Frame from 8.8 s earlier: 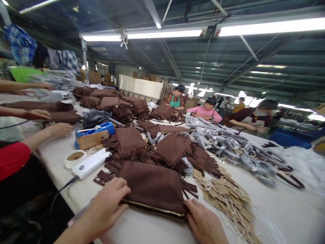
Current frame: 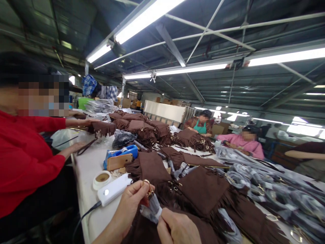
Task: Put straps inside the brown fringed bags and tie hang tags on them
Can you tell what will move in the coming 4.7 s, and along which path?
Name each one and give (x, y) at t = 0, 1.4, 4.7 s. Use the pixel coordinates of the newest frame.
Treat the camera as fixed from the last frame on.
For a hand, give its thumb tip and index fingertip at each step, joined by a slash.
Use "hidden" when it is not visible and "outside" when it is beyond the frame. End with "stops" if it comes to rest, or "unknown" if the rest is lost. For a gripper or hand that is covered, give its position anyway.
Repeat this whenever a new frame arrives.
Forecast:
brown fringed bag: (145, 232) outside hidden
coiled strap in plastic wrap: (152, 209) outside hidden
left hand: (150, 182)/(154, 191) (152, 229)/(156, 240) unknown
right hand: (164, 218)/(163, 229) outside unknown

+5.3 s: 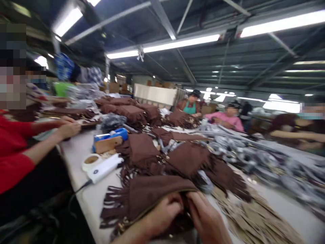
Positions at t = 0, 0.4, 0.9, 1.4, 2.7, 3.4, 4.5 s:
brown fringed bag: (151, 198) (157, 196) (158, 197) (159, 199) (154, 194) (158, 193) (156, 195)
left hand: (182, 199)/(183, 206) (184, 205)/(187, 211) (196, 223)/(192, 216) (203, 232)/(210, 240) (179, 211)/(181, 213) (189, 201)/(188, 204) (186, 206)/(186, 212)
right hand: (192, 202)/(183, 201) (191, 197)/(193, 201) (201, 190)/(196, 194) (199, 189)/(192, 195) (192, 201)/(191, 207) (197, 202)/(195, 206) (192, 204)/(190, 210)

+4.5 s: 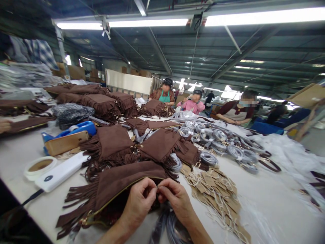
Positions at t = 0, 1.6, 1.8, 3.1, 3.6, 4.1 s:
brown fringed bag: (124, 187) (125, 191) (124, 191) (130, 190) (128, 191) (123, 194)
coiled strap in plastic wrap: (177, 229) (149, 227) (132, 235) hidden hidden hidden
left hand: (155, 188)/(155, 194) (119, 186)/(126, 188) (117, 188)/(124, 190) (122, 200)/(129, 205) (101, 203)/(112, 201) (54, 235)/(70, 230)
right hand: (159, 186)/(158, 191) outside/(147, 237) outside/(134, 240) (127, 197)/(123, 187) (134, 207)/(127, 204) outside

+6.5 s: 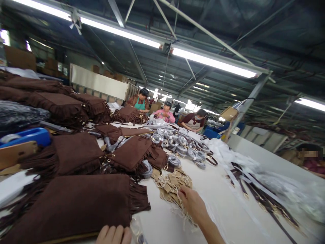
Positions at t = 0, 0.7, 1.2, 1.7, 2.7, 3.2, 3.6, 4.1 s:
brown fringed bag: (78, 203) (82, 202) (80, 202) (73, 210) (73, 210) (77, 208) stops
kraft hang tag with string: hidden (174, 177) (181, 166) (167, 191) (167, 223) (167, 240) (152, 227) (152, 230)
right hand: (181, 190)/(179, 197) (174, 178)/(176, 179) (179, 168)/(176, 166) (164, 197)/(155, 185) (154, 206)/(150, 208) (160, 208)/(157, 204) (146, 203)/(148, 209) (141, 203)/(145, 215)

